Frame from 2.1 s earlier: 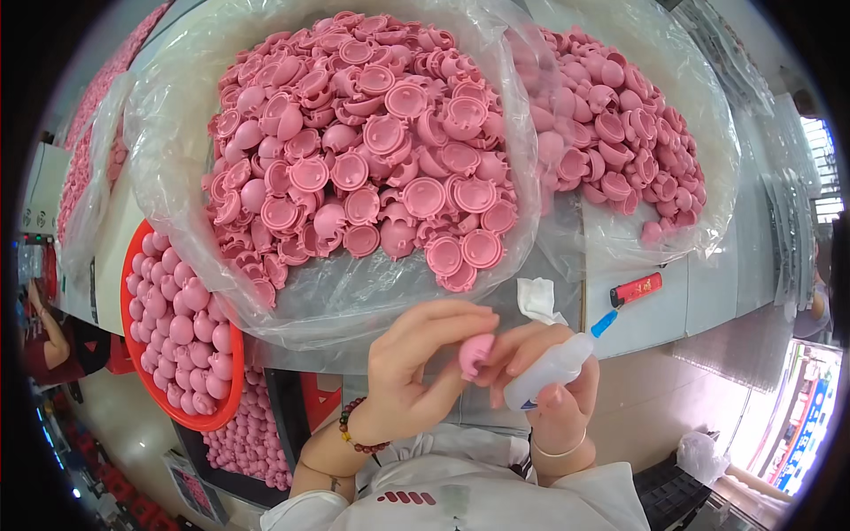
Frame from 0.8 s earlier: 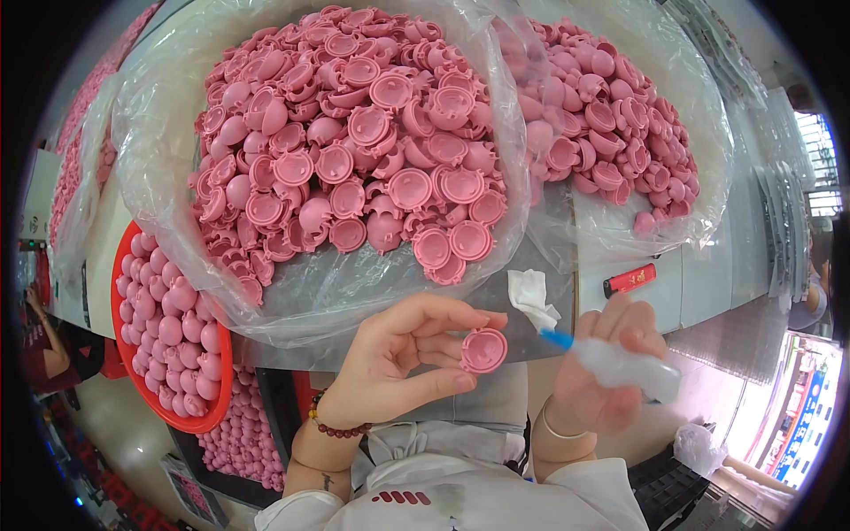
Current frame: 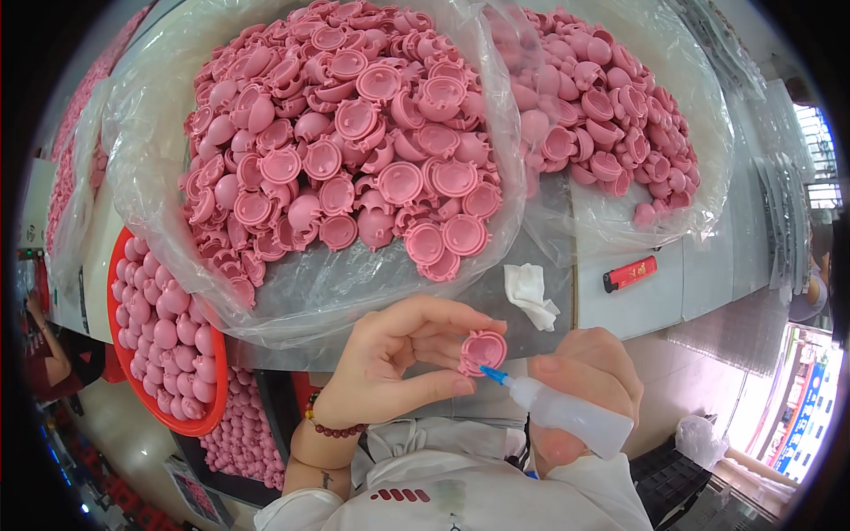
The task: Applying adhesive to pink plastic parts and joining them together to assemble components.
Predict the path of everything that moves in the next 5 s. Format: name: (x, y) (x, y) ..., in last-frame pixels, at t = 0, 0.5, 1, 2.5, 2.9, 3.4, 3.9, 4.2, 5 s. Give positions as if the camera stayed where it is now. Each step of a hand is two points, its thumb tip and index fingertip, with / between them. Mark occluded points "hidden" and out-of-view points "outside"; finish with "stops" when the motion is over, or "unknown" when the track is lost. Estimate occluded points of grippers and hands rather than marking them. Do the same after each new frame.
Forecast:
glue bottle with blue nozzle: (571, 416) (576, 404) (595, 393) (703, 274) stops
pink rimmed half shell: (483, 352) (480, 354) (478, 356) (451, 346) (455, 343) (449, 322) (470, 344) stops
pink domed half shell: hidden hidden hidden hidden (635, 195) (505, 342) (501, 353) (490, 347) (487, 345)
right hand: (524, 464)/(544, 367) (524, 451)/(545, 361) (558, 437)/(563, 350) (657, 236)/(670, 207) (621, 199)/(629, 172) (507, 371)/(500, 328) (491, 381)/(514, 318) (478, 377)/(498, 317) (478, 363)/(500, 325)

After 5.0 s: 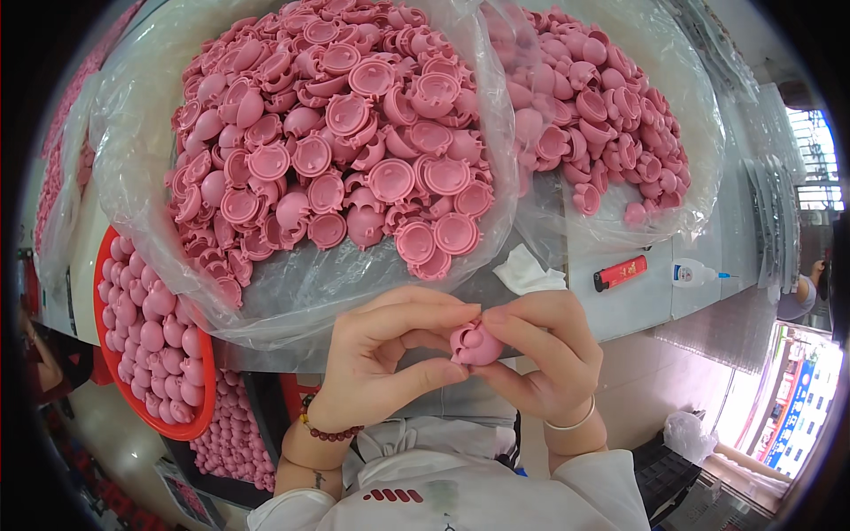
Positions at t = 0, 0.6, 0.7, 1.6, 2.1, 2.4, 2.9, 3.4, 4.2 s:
glue bottle with blue nozzle: (693, 273) (693, 273) (693, 273) (693, 273) (693, 273) (693, 273) (693, 273) (693, 273) (704, 300)
pink rimmed half shell: (464, 344) (453, 338) (454, 338) (450, 362) (454, 364) (466, 375) (475, 368) (457, 354) hidden
pink domed half shell: (481, 344) (457, 349) (457, 350) (454, 366) (456, 368) (467, 377) (478, 371) (458, 360) hidden
left hand: (458, 373)/(468, 311) (471, 392)/(466, 310) (472, 389)/(462, 307) (464, 392)/(454, 346) (448, 396)/(443, 304) (425, 357)/(443, 288) (441, 418)/(458, 309) (459, 407)/(456, 326) (160, 339)/(133, 317)
right hand: (471, 363)/(493, 325) (464, 362)/(475, 347) (466, 372)/(481, 359) (434, 421)/(446, 316) (439, 417)/(461, 311) (448, 401)/(466, 342) (448, 398)/(477, 349) (633, 383)/(670, 354) (701, 297)/(702, 276)

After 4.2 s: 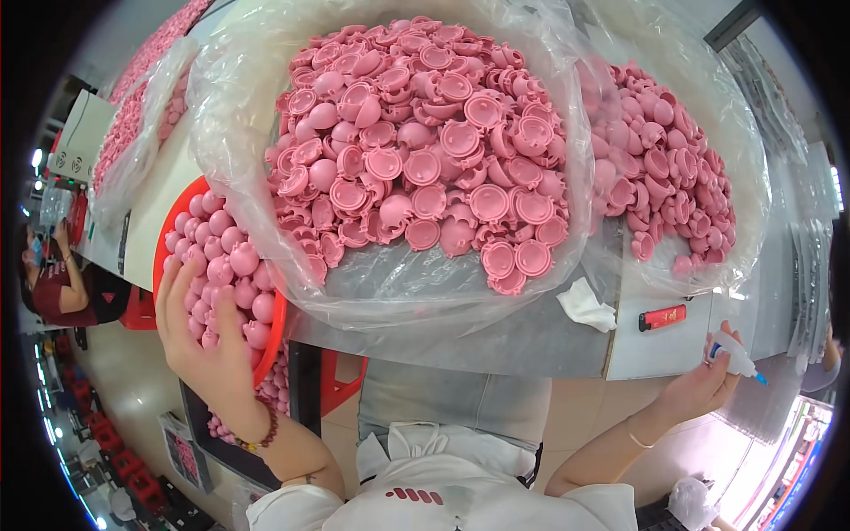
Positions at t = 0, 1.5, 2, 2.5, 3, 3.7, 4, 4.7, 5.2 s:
glue bottle with blue nozzle: (732, 354) (603, 356) (607, 419) (617, 428) (612, 408) (664, 413) (729, 331) (721, 320) (721, 320)
pink rimmed half shell: (422, 234) (519, 359) (526, 362) (527, 364) (525, 364) (521, 362) (514, 359) (516, 363) (521, 360)
left hand: (236, 293)/(214, 265) (507, 387)/(520, 331) (505, 386)/(521, 336) (506, 386)/(526, 337) (504, 386)/(526, 338) (503, 394)/(519, 336) (500, 392)/(514, 332) stops
right hand: (729, 351)/(733, 332) (598, 386)/(581, 326) (560, 501)/(582, 402) (563, 492)/(592, 402) (545, 459)/(589, 377) (663, 482)/(677, 392) (733, 336)/(747, 329) (647, 270)/(665, 238) (615, 316)/(617, 295)

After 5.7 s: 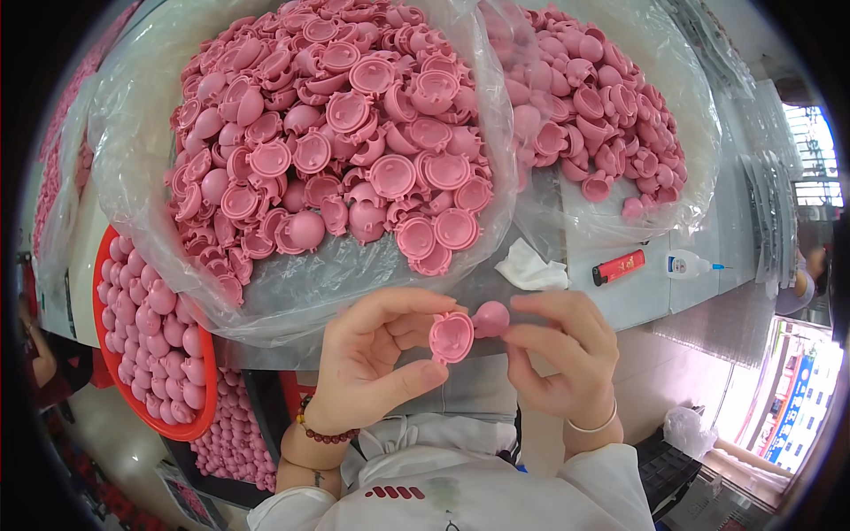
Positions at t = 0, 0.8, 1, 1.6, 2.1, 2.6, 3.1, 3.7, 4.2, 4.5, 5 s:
glue bottle with blue nozzle: (687, 264) (687, 264) (687, 264) (687, 264) (687, 264) (687, 264) (687, 264) (707, 285) (674, 287) (668, 274) (665, 273)
pink rimmed half shell: (452, 337) (456, 339) (456, 343) (451, 361) (447, 375) (468, 385) (186, 365) hidden hidden hidden hidden
pink domed half shell: (491, 319) (469, 343) (469, 345) (455, 365) (449, 379) (471, 388) (189, 367) hidden hidden hidden hidden
round red tray: (155, 337) (155, 337) (155, 337) (155, 337) (155, 337) (155, 337) (155, 337) (155, 337) (145, 405) (160, 449) (173, 441)
batch of pink plastic balls: (153, 333) (153, 333) (153, 333) (153, 333) (153, 333) (153, 333) (153, 333) (153, 333) (140, 409) (158, 448) (212, 408)
left hand: (443, 377)/(441, 300) (451, 367)/(452, 309) (451, 370)/(459, 314) (456, 386)/(460, 334) (452, 403)/(462, 347) (421, 365)/(467, 348) (212, 360)/(176, 332) (126, 405)/(107, 401) (156, 475)/(149, 456) (185, 492)/(170, 486) (168, 469)/(148, 458)
right hand: (512, 348)/(509, 331) (471, 357)/(480, 323) (470, 359)/(477, 329) (437, 416)/(440, 316) (434, 417)/(451, 322) (440, 426)/(463, 353) (714, 319)/(736, 313) (703, 267)/(696, 255) (686, 263)/(672, 244) (681, 252)/(667, 233) (680, 254)/(665, 234)

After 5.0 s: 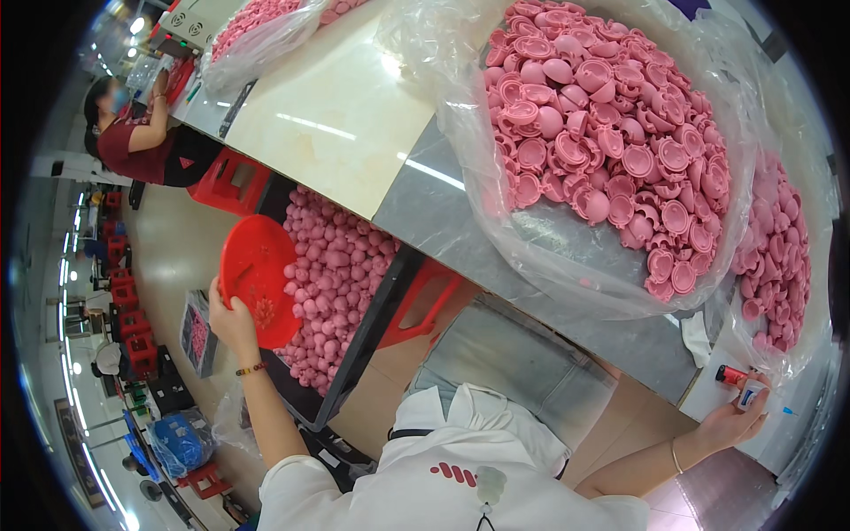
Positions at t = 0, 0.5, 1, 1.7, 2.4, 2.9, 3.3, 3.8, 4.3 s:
glue bottle with blue nozzle: (756, 398) (757, 402) (759, 403) (759, 403) (703, 391) (716, 377) (728, 411) stops
pink rimmed half shell: hidden hidden hidden (621, 257) (653, 340) (654, 350) (655, 360) stops
round red tray: (260, 281) (225, 183) (360, 160) stops
left hand: (229, 300)/(216, 278) (200, 264)/(192, 242) (281, 214)/(238, 188) (622, 278)/(616, 266) (636, 357)/(653, 333) (637, 363)/(661, 329) (642, 383)/(654, 331) stops
right hand: (765, 397)/(763, 377) (762, 400)/(761, 383) (760, 400)/(757, 383) (758, 397)/(756, 380) (679, 407)/(671, 365) (718, 402)/(703, 359) (653, 456)/(705, 390) (664, 450)/(712, 390) (678, 434)/(713, 379)

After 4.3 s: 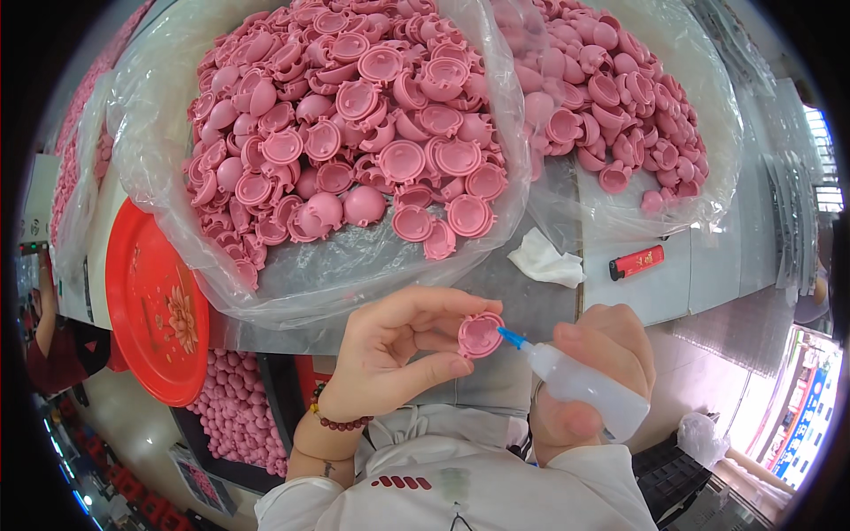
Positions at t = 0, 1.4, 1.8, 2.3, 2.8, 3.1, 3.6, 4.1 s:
glue bottle with blue nozzle: (588, 388) (698, 259) stops
pink rimmed half shell: (481, 335) (467, 312) (445, 320) (440, 304) (464, 318) (475, 331) (461, 329) (459, 357)
pink domed half shell: (614, 177) (614, 177) (622, 192) (503, 302) (516, 309) (491, 333) (464, 341) (461, 365)
left hand: (470, 369)/(468, 300) (453, 339)/(464, 273) (417, 336)/(442, 267) (411, 329)/(433, 249) (448, 347)/(456, 274) (470, 360)/(474, 289) (480, 379)/(474, 302) (475, 408)/(469, 348)
right hand: (527, 430)/(560, 330) (721, 254)/(750, 242) (627, 198)/(630, 178) (517, 322)/(512, 288) (508, 333)/(521, 288) (496, 353)/(504, 303) (481, 361)/(476, 354) (716, 281)/(734, 274)

